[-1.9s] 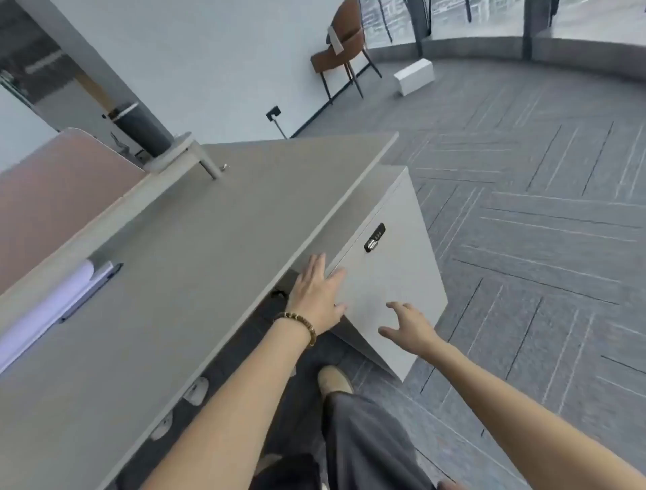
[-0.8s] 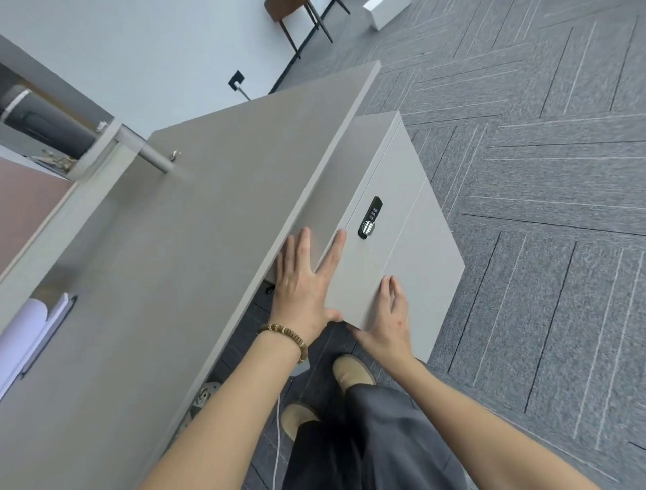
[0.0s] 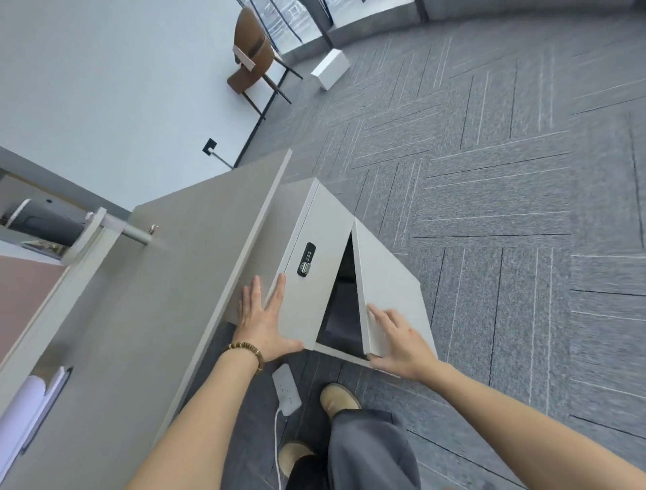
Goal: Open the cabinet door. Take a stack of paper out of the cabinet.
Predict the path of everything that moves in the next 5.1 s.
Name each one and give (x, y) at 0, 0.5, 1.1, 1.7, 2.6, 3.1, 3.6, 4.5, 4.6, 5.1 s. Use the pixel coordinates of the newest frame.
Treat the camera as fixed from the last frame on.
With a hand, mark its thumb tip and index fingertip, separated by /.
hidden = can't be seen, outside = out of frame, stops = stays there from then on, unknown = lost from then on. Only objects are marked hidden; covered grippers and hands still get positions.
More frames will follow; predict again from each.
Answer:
light grey cabinet door: (392, 295) (437, 291) (442, 254) (436, 245) (418, 248) stops
stack of white paper: (344, 311) (344, 311) (344, 311) (344, 311) (344, 311) (344, 311) (345, 293) (351, 300) (355, 302) (367, 303)
left hand: (304, 342)/(278, 270) (323, 349)/(284, 280) (331, 341)/(285, 279) (341, 307)/(297, 288) (396, 329)/(370, 319) (392, 328)/(372, 322) (397, 331)/(374, 334) (416, 342)/(385, 342) (422, 346)/(390, 345) (421, 352)/(391, 353)
right hand: (369, 357)/(370, 305) (462, 316)/(432, 281) (449, 244)/(471, 217) (435, 242)/(462, 195) (395, 307)/(398, 293) (397, 307)/(400, 291) (390, 303)/(396, 284) (412, 322)/(419, 302) (420, 325)/(427, 307) (427, 323)/(436, 311)

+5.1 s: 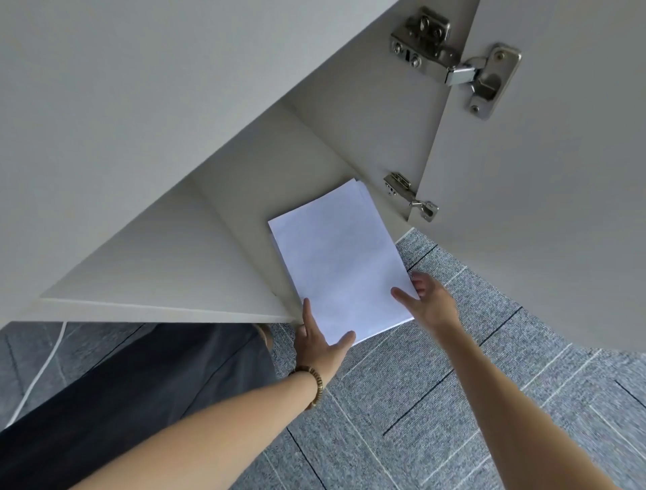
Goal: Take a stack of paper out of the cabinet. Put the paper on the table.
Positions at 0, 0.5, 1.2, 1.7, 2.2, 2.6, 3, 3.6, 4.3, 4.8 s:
stack of white paper: (343, 263) (348, 271) (370, 323) hidden hidden hidden hidden hidden hidden hidden
left hand: (352, 331)/(306, 297) (340, 315)/(322, 318) (333, 352)/(323, 335) unknown
right hand: (390, 292)/(411, 278) (385, 279)/(399, 276) (415, 346)/(422, 326) unknown

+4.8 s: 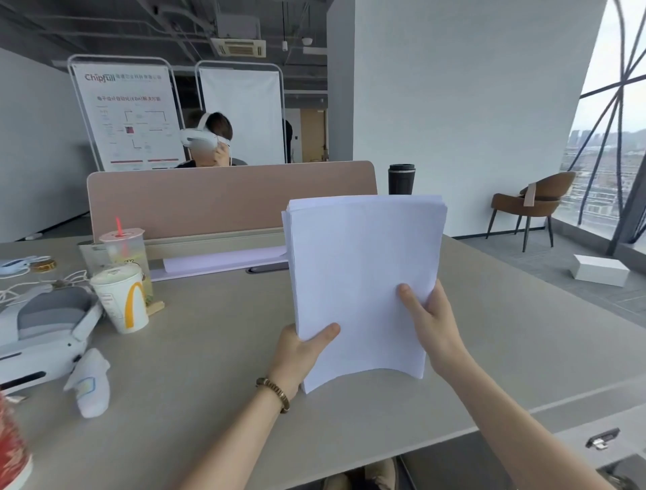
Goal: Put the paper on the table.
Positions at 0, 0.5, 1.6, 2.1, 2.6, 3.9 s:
stack of white paper: (361, 287) (353, 285) (425, 294) (462, 288) (464, 281) (465, 276)
left hand: (338, 326)/(336, 322) (337, 328)/(330, 316) (412, 314)/(398, 302) (451, 300)/(442, 296) (449, 286)/(441, 287) (453, 273)/(430, 276)
right hand: (402, 282)/(404, 269) (390, 298)/(396, 294) (467, 306)/(470, 309) (499, 290)/(501, 294) (493, 283)/(501, 288) (502, 265)/(510, 263)

